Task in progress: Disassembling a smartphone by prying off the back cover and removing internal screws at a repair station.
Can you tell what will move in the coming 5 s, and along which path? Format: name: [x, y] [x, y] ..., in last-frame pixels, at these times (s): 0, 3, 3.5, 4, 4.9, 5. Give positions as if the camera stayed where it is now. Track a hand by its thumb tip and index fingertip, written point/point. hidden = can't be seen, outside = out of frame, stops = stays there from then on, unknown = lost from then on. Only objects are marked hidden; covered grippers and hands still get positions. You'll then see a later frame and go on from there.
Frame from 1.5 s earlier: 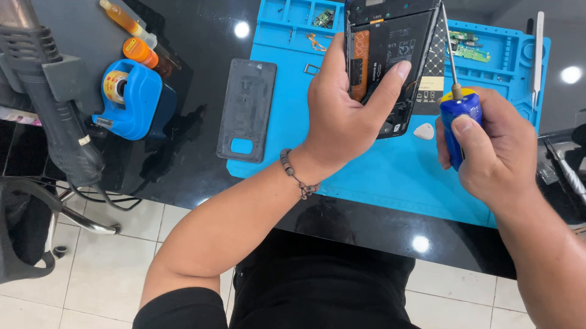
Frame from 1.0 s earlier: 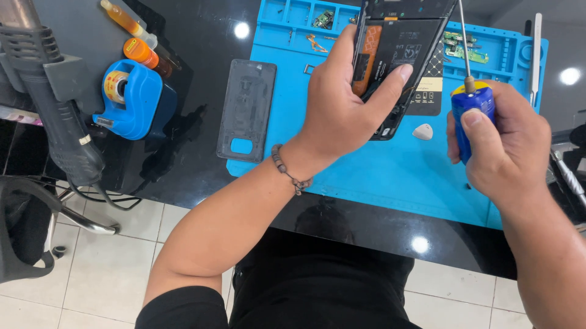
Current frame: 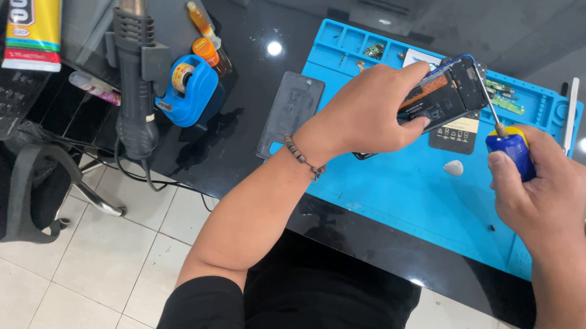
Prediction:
opened black smartphone: [423, 102] [454, 153] [430, 135] [429, 132] [435, 168] [439, 156]
blue and yellow rotary glue remover tool: [510, 154] hidden hidden [504, 162] [527, 162] [532, 160]
left hand: [428, 124]/[415, 101] [451, 181]/[472, 131] [424, 140]/[442, 142] [423, 145]/[474, 128] [464, 171]/[460, 148] [461, 154]/[458, 138]

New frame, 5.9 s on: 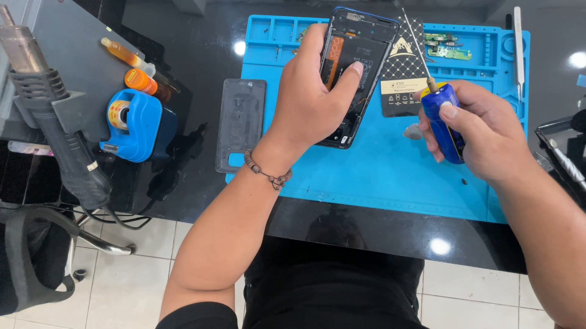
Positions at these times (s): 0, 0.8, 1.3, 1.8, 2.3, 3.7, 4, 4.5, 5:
opened black smartphone: [353, 78] [355, 79] [353, 80] [339, 71] [306, 47] [289, 47] [291, 50] [310, 53] [330, 65]
blue and yellow rotary glue remover tool: [444, 119] [454, 109] [455, 107] [471, 104] [430, 132] [424, 135] [425, 133] [424, 131] [427, 128]
left hand: [360, 62]/[353, 49] [362, 68]/[354, 43] [360, 63]/[349, 53] [340, 51]/[336, 21] [281, 26]/[276, 31] [261, 30]/[249, 16] [264, 31]/[259, 25] [294, 38]/[275, 13] [324, 49]/[312, 28]
right hand: [440, 107]/[423, 112] [447, 105]/[437, 103] [450, 104]/[439, 97] [468, 93]/[453, 92] [422, 133]/[414, 118] [414, 137]/[410, 118] [416, 136]/[411, 118] [416, 134]/[410, 119] [420, 126]/[410, 115]

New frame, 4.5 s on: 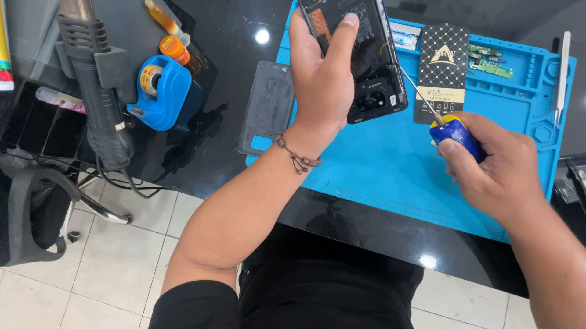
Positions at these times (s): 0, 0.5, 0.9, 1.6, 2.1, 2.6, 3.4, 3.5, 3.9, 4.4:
opened black smartphone: [359, 44] [380, 58] [385, 62] [388, 67] [404, 76] [410, 80] [401, 66] [417, 74] [449, 81] [434, 154]
blue and yellow rotary glue remover tool: [456, 142] [461, 138] [465, 137] [470, 134] [483, 129] [491, 127] [483, 134] [484, 137] [537, 122] [517, 124]
left hand: [347, 26]/outside [377, 41]/[367, 18] [386, 44]/[379, 36] [391, 52]/[382, 25] [406, 63]/[398, 37] [412, 67]/[404, 38] [392, 48]/[386, 18] [405, 58]/[400, 33] [392, 49]/[391, 36] [431, 144]/[429, 141]
right hand: [447, 143]/[443, 127] [455, 135]/[445, 123] [458, 134]/[446, 123] [465, 132]/[454, 119] [478, 125]/[466, 133] [485, 122]/[472, 128] [467, 128]/[462, 111] [456, 133]/[465, 111] [501, 109]/[519, 88] [490, 112]/[498, 91]

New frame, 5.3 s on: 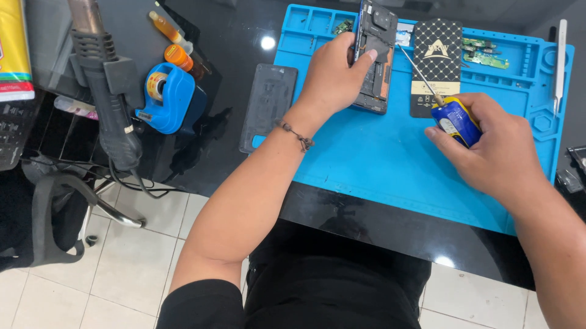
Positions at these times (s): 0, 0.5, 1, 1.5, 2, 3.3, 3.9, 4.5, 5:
opened black smartphone: [374, 57] [362, 67] [362, 28] stops
blue and yellow rotary glue remover tool: [458, 122] [454, 120] [455, 119] [461, 121] [500, 128] [454, 134] [461, 124] stops
dark gray phone back cover: [268, 108] [268, 108] [268, 108] [272, 99] [392, 140] [371, 67] [371, 66] [376, 71] [378, 75]
left hand: [374, 54]/[363, 63] [374, 62]/[351, 33] [338, 51]/[314, 31] [275, 117]/[252, 67] [408, 128]/[455, 77] [388, 60]/[385, 77] [382, 57]/[371, 85] [388, 64]/[372, 90] [390, 65]/[374, 91]
right hand: [431, 136]/[453, 103] [433, 131]/[452, 102] [432, 129]/[453, 102] [436, 125]/[460, 98] [457, 133]/[486, 110] [452, 126]/[436, 115] [448, 126]/[448, 102] stops

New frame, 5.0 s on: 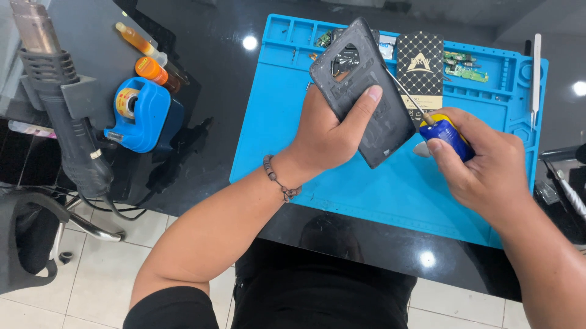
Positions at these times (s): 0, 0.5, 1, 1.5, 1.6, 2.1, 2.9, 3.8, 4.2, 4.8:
dark gray phone back cover: [363, 93] [367, 96] [360, 94] [372, 106] [373, 107] [376, 110] [381, 119] [363, 94] [370, 104] [374, 110]
left hand: [376, 88]/[360, 113] [378, 91]/[364, 115] [380, 98]/[390, 88] [386, 100]/[364, 128] [387, 102]/[364, 130] [391, 108]/[365, 135] [399, 117]/[373, 142] [380, 95]/[377, 100] [387, 103]/[367, 128] [392, 108]/[373, 132]
right hand: [435, 140]/[433, 117] [436, 140]/[435, 116] [455, 136]/[445, 116] [442, 143]/[438, 118] [441, 143]/[439, 118] [442, 141]/[440, 118] [444, 139]/[442, 118] [437, 143]/[434, 120] [438, 143]/[437, 119] [439, 141]/[439, 117]

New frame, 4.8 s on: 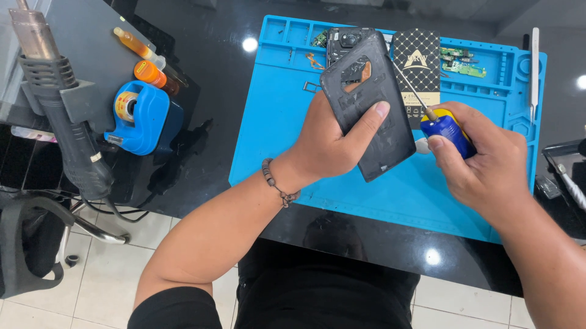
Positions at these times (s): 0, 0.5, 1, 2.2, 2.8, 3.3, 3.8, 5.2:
blue and yellow rotary glue remover tool: [447, 134] [452, 129] [464, 141] [438, 154] [440, 152] [445, 142] [451, 140] [452, 136]
dark gray phone back cover: [368, 107] [378, 119] [380, 181] [312, 65] [309, 69] [310, 72] [314, 71] [326, 74]
left hand: [386, 105]/[368, 129] [398, 121]/[376, 142] [398, 187]/[376, 180] [356, 74]/[381, 81] [354, 80]/[379, 86] [354, 82]/[373, 96] [354, 84]/[372, 105] [356, 98]/[364, 112]
right hand: [436, 137]/[437, 113] [445, 131]/[441, 109] [437, 145]/[445, 110] [437, 147]/[415, 131] [439, 141]/[417, 131] [443, 136]/[427, 119] [447, 134]/[433, 119] [436, 139]/[438, 115]

